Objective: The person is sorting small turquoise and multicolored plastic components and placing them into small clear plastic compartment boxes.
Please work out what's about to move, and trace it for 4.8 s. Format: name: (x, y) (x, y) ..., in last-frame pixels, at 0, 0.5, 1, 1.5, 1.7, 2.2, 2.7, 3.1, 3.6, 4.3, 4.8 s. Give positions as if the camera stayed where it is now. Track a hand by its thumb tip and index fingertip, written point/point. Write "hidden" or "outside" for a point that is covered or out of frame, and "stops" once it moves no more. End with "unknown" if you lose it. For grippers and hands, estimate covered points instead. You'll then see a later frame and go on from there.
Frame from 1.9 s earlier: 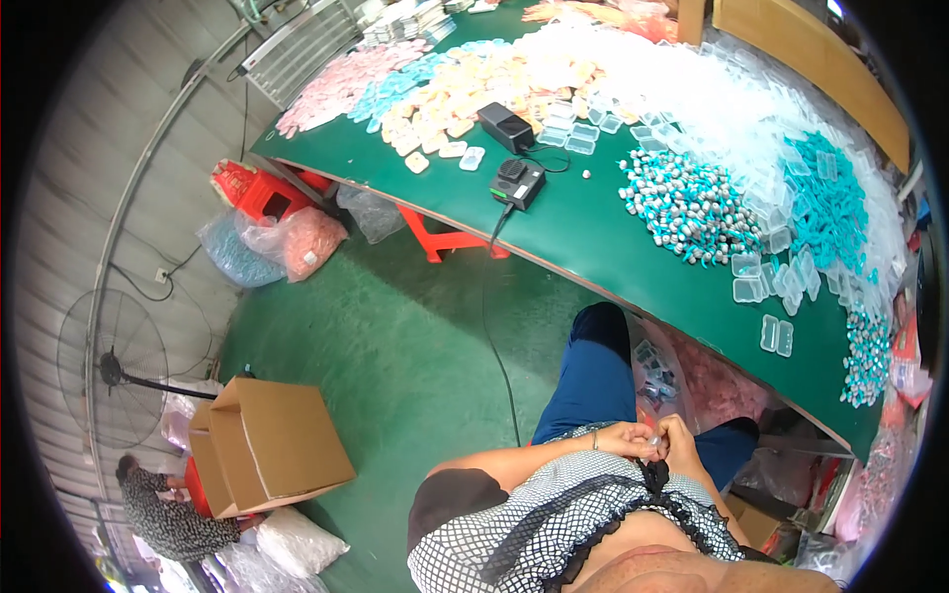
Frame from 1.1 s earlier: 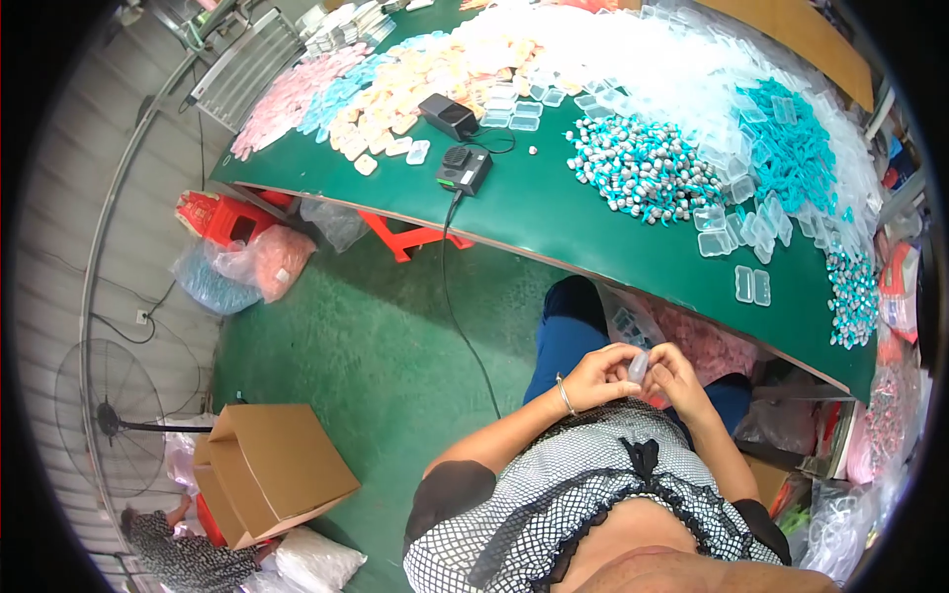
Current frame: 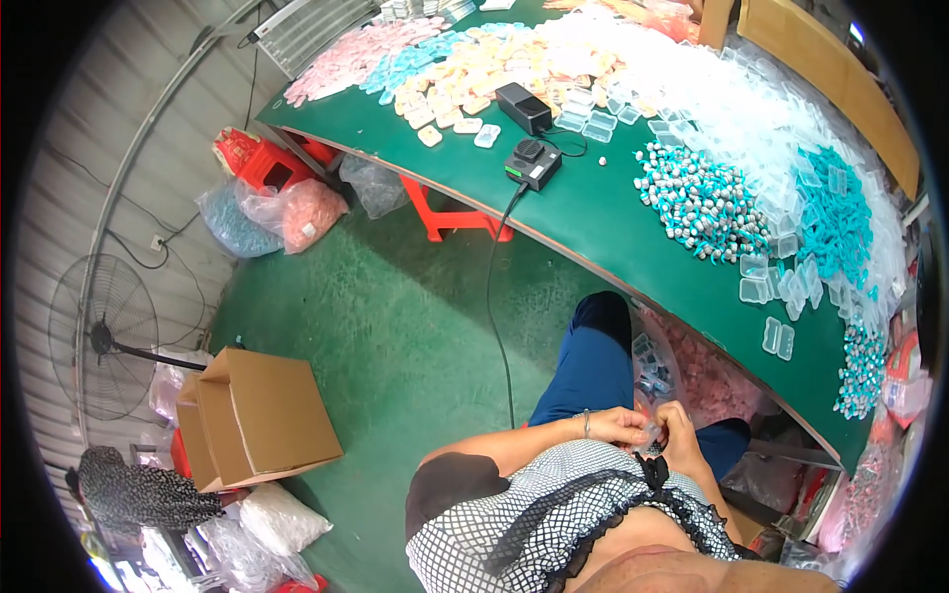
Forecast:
clear hinged plastic box: (654, 436) (675, 359) (691, 334) (684, 279) (685, 278) (688, 275) (686, 271) (684, 267) (681, 266) (670, 257) (666, 263)
clear hinged plastic box: (755, 279) (755, 279) (755, 279) (753, 278) (751, 282) (711, 292) (704, 290) (704, 290) (704, 290) (699, 287) (709, 287)
clear hinged plastic box: (778, 338) (778, 338) (778, 338) (778, 338) (778, 338) (778, 338) (777, 339) (757, 328) (752, 321) (743, 311) (743, 311)
clear hinged plastic box: hidden hidden hidden hidden hidden (768, 284) (768, 284) (768, 284) (768, 284) (769, 284) (757, 322)
left hand: (645, 438)/(654, 441) (660, 373)/(668, 344) (669, 349)/(672, 313) (664, 297)/(664, 289) (662, 297)/(665, 285) (670, 300)/(679, 292) (662, 296)/(680, 280) (685, 312)/(700, 297) (681, 306)/(691, 298) (665, 303)/(681, 286) (698, 332)/(712, 310)
right hand: (633, 454)/(659, 422) (692, 360)/(687, 347) (707, 324)/(703, 316) (749, 302)/(750, 292) (751, 307)/(752, 299) (710, 320)/(710, 312) (783, 361)/(786, 347) (750, 355)/(756, 350) (737, 340)/(738, 333) (751, 307)/(758, 291) (752, 347)/(757, 344)

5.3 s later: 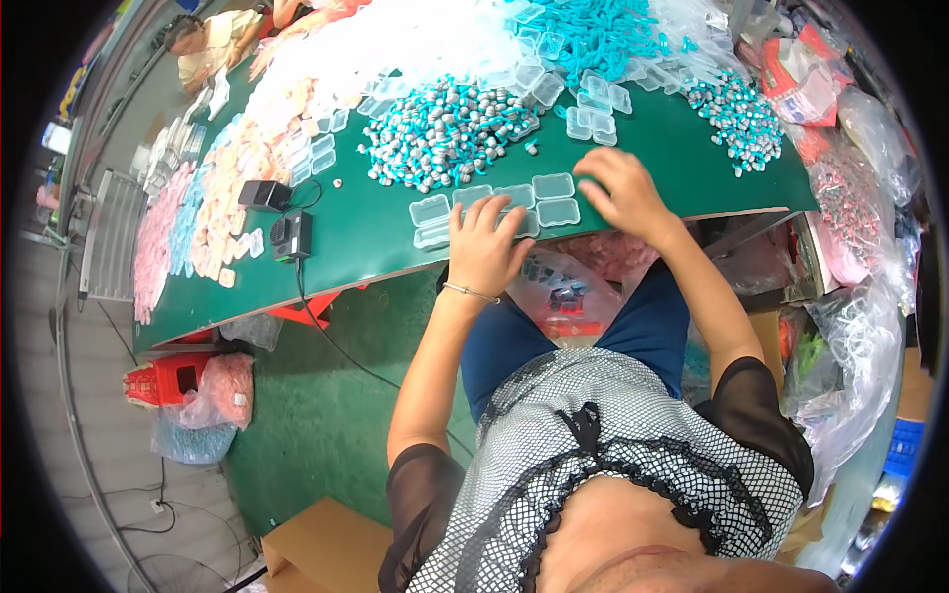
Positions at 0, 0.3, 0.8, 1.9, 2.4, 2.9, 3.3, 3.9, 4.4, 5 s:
clear hinged plastic box: (592, 126) (584, 125) (603, 181) (623, 186) (606, 197) (603, 196) (605, 196) (596, 192) stops
clear hinged plastic box: (605, 95) (605, 95) (605, 95) (605, 95) (605, 95) (605, 95) (605, 95) (605, 95) (599, 131) (630, 168)
clear hinged plastic box: (605, 95) (605, 95) (605, 95) (605, 95) (605, 95) (605, 95) (605, 95) (605, 95) (606, 135) (679, 154)
left hand: (528, 242)/(522, 209) (547, 238)/(546, 207) (564, 233)/(566, 203) (568, 231)/(571, 204) (572, 230)/(574, 199) (577, 227)/(579, 193) (572, 225)/(575, 188) (568, 228)/(572, 206) (593, 143)/(555, 121) (618, 181)/(614, 168)
right hand: (586, 187)/(583, 172) (584, 136)/(578, 120) (635, 201)/(621, 196) (642, 211)/(638, 197) (632, 198)/(629, 187) (597, 217)/(599, 186) (629, 202)/(617, 199) (600, 182)/(588, 173) (601, 151)/(600, 125) (671, 177)/(679, 137)

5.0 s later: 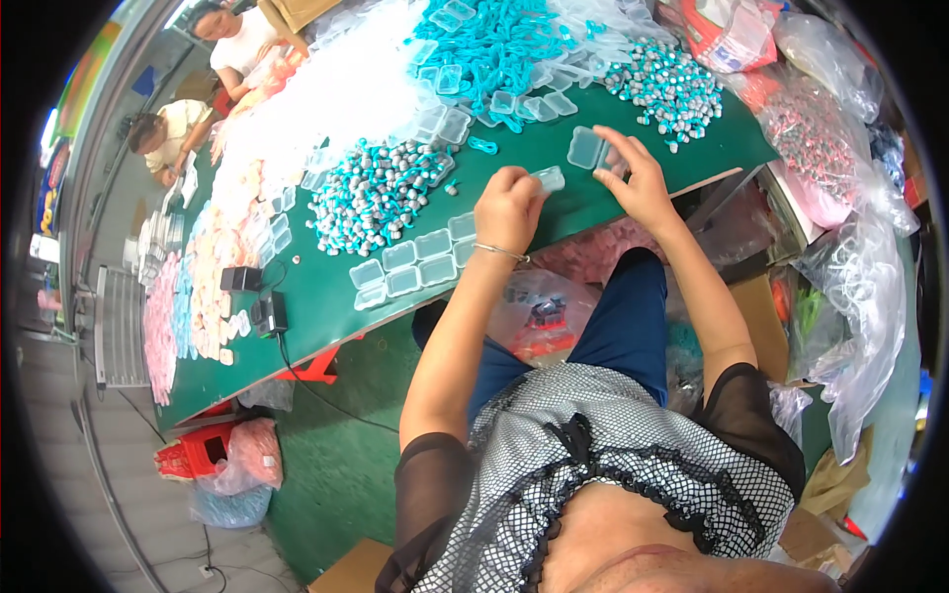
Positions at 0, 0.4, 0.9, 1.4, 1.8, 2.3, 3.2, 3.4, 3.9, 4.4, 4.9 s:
clear hinged plastic box: (596, 151) (586, 185) (582, 185) (586, 178) stops
clear hinged plastic box: (552, 105) (552, 105) (552, 105) (554, 105) (614, 149) (613, 176) stops
clear hinged plastic box: (512, 104) (512, 104) (512, 104) (512, 104) (525, 109) (547, 112) (645, 162) (641, 161) (632, 162) stops
clear hinged plastic box: (449, 125) (449, 125) (449, 125) (449, 125) (449, 125) (449, 125) (449, 125) (452, 122) (457, 114) (626, 156) (657, 215)
left hand: (544, 196)/(535, 185) (548, 232)/(546, 223) (548, 230)/(543, 219) (553, 191)/(552, 165) (531, 128)/(526, 113) (552, 134)/(553, 130) (582, 162)/(582, 142) (468, 130)/(463, 110) (465, 131)/(464, 129) (600, 194)/(613, 188) (620, 232)/(623, 227)
right hand: (598, 176)/(595, 132) (599, 214)/(594, 185) (605, 205)/(601, 192) (568, 115)/(562, 97) (633, 146)/(631, 134) (632, 161)/(630, 142) (675, 178)/(662, 161) (672, 174)/(661, 160) (673, 170)/(664, 158) (642, 159)/(636, 131) (679, 220)/(671, 197)

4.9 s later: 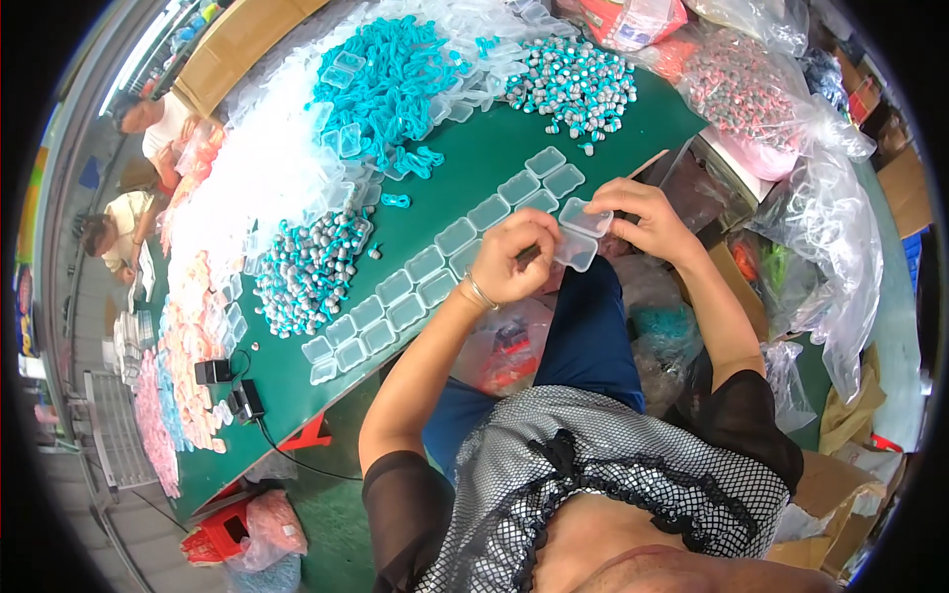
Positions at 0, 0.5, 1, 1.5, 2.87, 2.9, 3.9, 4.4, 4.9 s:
clear hinged plastic box: (580, 233) (599, 161) (564, 169) (577, 159) hidden hidden (566, 166) stops
handful of turquoise plastic pieces: hidden hidden hidden (372, 120) (408, 90) (408, 91) (374, 143) (365, 158) (333, 212)
left hand: (546, 260)/(547, 254) (569, 197)/(549, 160) (552, 208)/(531, 173) (483, 254)/(464, 223) (328, 355)/(321, 345) (331, 348)/(324, 339) (355, 128)/(378, 126) (361, 142)/(385, 135) (320, 190)/(343, 168)
right hand: (608, 229)/(593, 209) (616, 182)/(615, 169) (581, 198)/(574, 181) (593, 177)/(585, 159) (409, 82)/(412, 66) (407, 76)/(412, 65) (374, 123)/(381, 106) (381, 147)/(380, 130) (350, 171)/(346, 165)

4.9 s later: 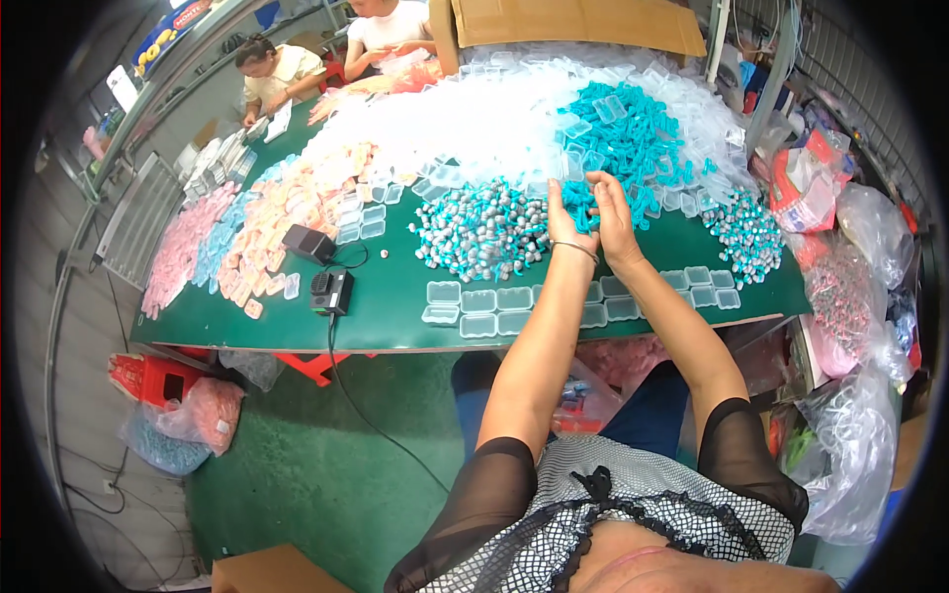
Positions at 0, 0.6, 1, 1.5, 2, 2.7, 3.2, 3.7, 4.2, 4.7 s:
handful of turquoise plastic pieces: (581, 205) (505, 217) (455, 237) (401, 286) (397, 293) (393, 291) (402, 277) (406, 277) (411, 283) (419, 282)
turquoise plastic piece: hidden (534, 242) (484, 265) (433, 299) (426, 317) (407, 320) stops
turquoise plastic piece: hidden hidden hidden hidden hidden (411, 309) (417, 306) (478, 306) (474, 320) (474, 324)
left hand: (546, 179)/(574, 179) (468, 197)/(496, 195) (420, 221)/(445, 219) (367, 275)/(391, 265) (364, 288)/(385, 275) (361, 284)/(378, 272) (375, 266)/(398, 258) (371, 269)/(392, 261) (377, 271)/(396, 264) (382, 272)/(407, 261)
right hand: (596, 187)/(588, 179) (539, 244)/(540, 238) (505, 263)/(500, 254) (459, 298)/(456, 288) (449, 313)/(444, 306) (439, 303)/(431, 298) (428, 300)/(416, 294) (493, 311)/(486, 299) (488, 322)/(483, 314) (484, 317)/(481, 310)

